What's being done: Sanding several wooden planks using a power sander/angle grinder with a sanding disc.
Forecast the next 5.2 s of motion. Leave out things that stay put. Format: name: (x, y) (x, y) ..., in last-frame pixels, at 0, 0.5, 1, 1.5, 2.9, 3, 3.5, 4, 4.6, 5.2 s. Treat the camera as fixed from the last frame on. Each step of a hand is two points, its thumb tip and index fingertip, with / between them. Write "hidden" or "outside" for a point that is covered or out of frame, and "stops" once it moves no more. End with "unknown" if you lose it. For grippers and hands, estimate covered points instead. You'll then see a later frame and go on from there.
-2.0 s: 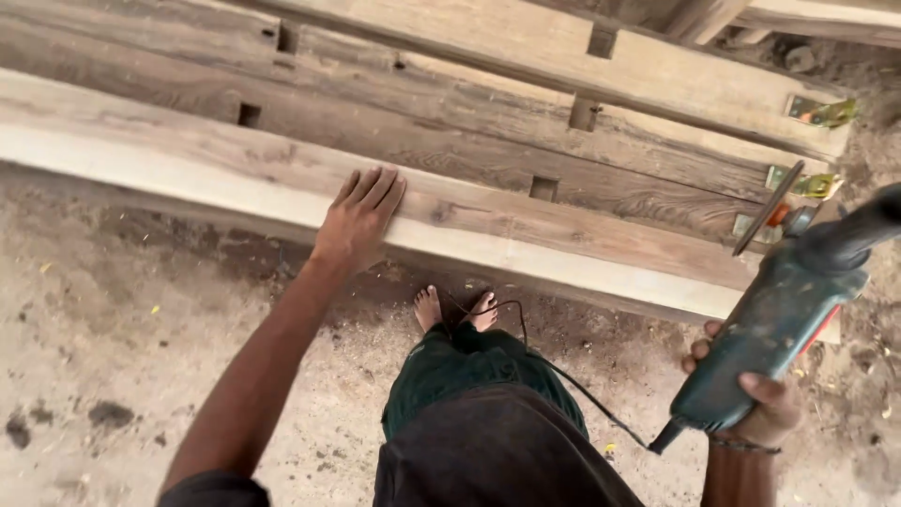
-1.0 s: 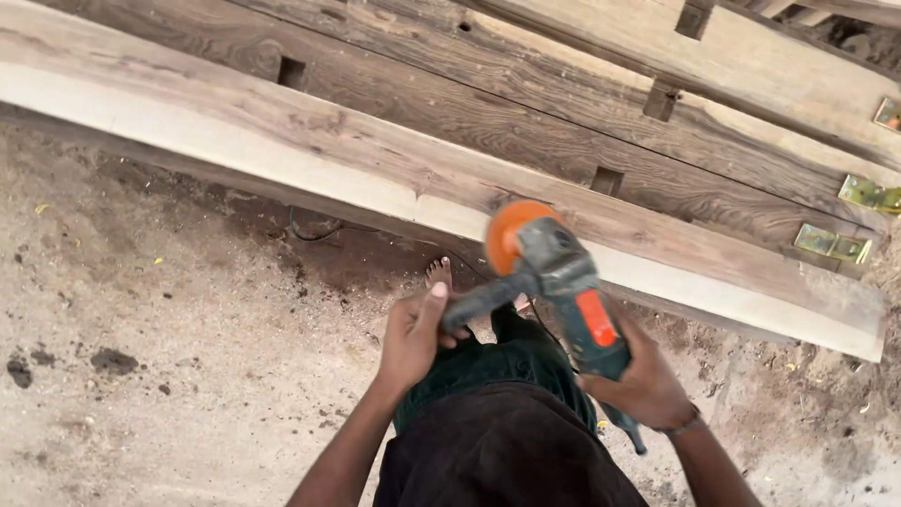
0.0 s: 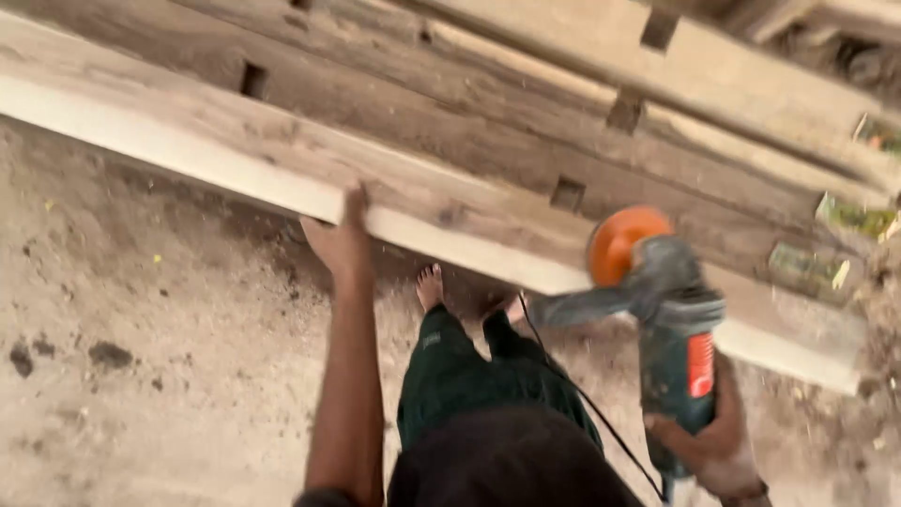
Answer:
green angle grinder with orange sanding disc: (679, 335) (613, 318) (591, 273) (697, 300) (631, 308) (665, 322) (789, 380) (658, 315) (586, 310) (748, 378)
left hand: (357, 184)/(309, 195) (344, 172)/(320, 206) (342, 171)/(323, 194) (319, 182)/(311, 193) (304, 160)/(305, 171) (300, 166)/(295, 180) (272, 170)/(260, 187) (308, 162)/(314, 167) (326, 149)/(311, 176) (285, 162)/(295, 161)
right hand: (649, 413)/(691, 344) (615, 407)/(637, 319) (609, 364)/(611, 269) (693, 388)/(710, 313) (626, 389)/(645, 311) (649, 402)/(674, 330) (754, 448)/(787, 406) (652, 384)/(679, 319) (589, 396)/(602, 305) (719, 453)/(759, 389)

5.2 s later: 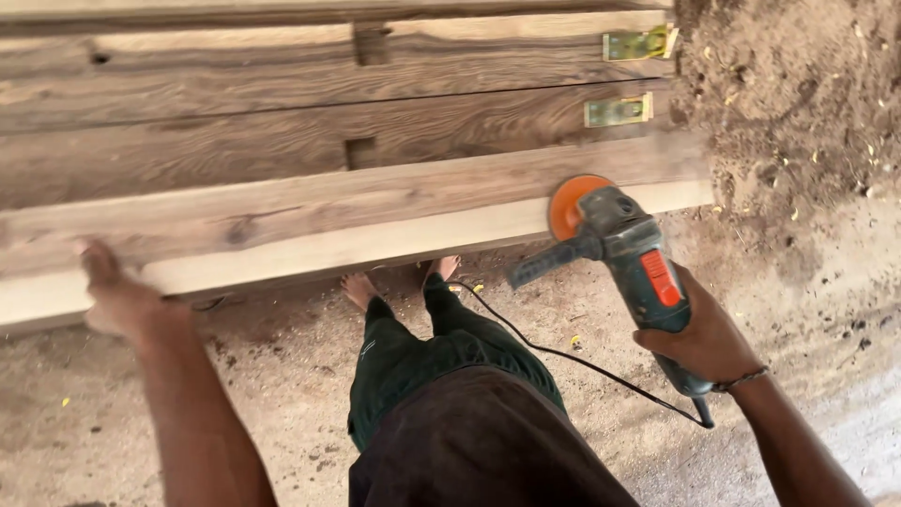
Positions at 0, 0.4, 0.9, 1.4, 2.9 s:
green angle grinder with orange sanding disc: (638, 259) (727, 270) (572, 250) (596, 248) (658, 254)
left hand: (78, 252)/(105, 242) (61, 264)/(80, 249) (104, 255)/(112, 285) (73, 275)/(79, 279) (104, 252)/(111, 244)
right hand: (634, 340)/(652, 265) (712, 337)/(735, 288) (594, 322)/(592, 237) (607, 320)/(616, 249) (627, 307)/(639, 288)

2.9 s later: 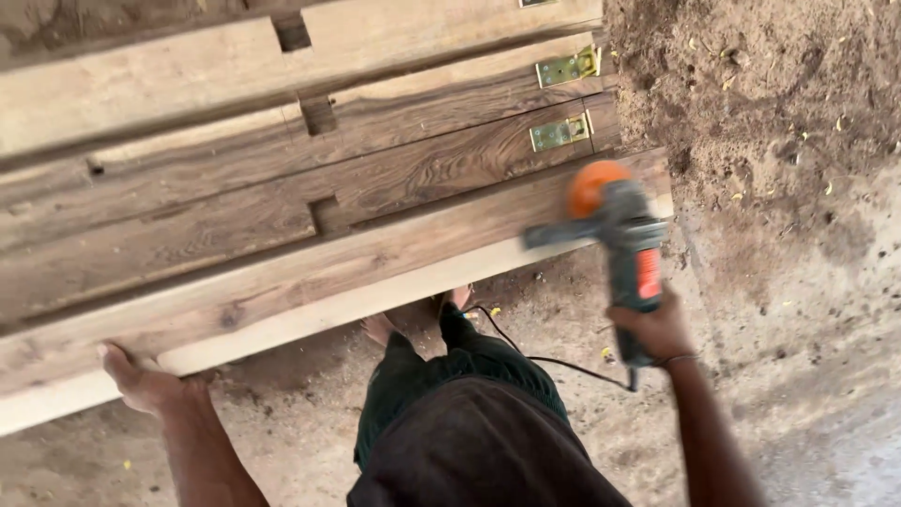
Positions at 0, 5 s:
green angle grinder with orange sanding disc: (633, 253) (540, 256)
right hand: (608, 316)/(622, 292) (541, 327)/(554, 270)

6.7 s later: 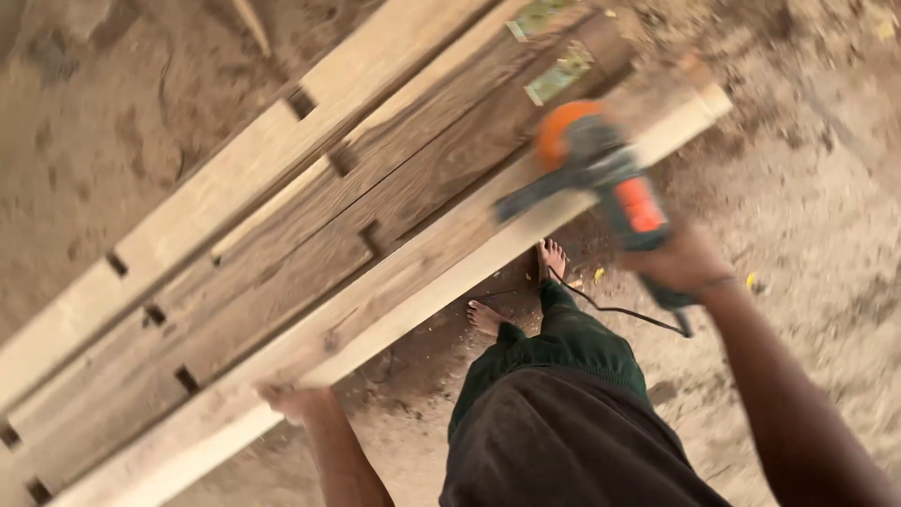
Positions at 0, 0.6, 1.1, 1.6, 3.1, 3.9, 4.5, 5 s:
green angle grinder with orange sanding disc: (622, 190) (465, 266) (634, 210) (569, 250) (624, 252) (787, 199) outside (875, 208)
long two-tone wooden plank with pale edge: (289, 372) (289, 372) (289, 372) (289, 372) (289, 372) (289, 372) (302, 370) (333, 317)
left hand: (254, 389)/(267, 376) (274, 354)/(287, 347) (245, 395)/(259, 382) (261, 384)/(274, 374) (252, 400)/(264, 393) (242, 400)/(251, 389) (262, 399)/(270, 375) (313, 344)/(321, 336)
right hand: (619, 265)/(630, 229) (490, 330)/(503, 259) (632, 286)/(645, 246) (581, 322)/(596, 265) (653, 316)/(645, 244) (780, 263)/(799, 224) outside/(850, 210) outside/(875, 172)

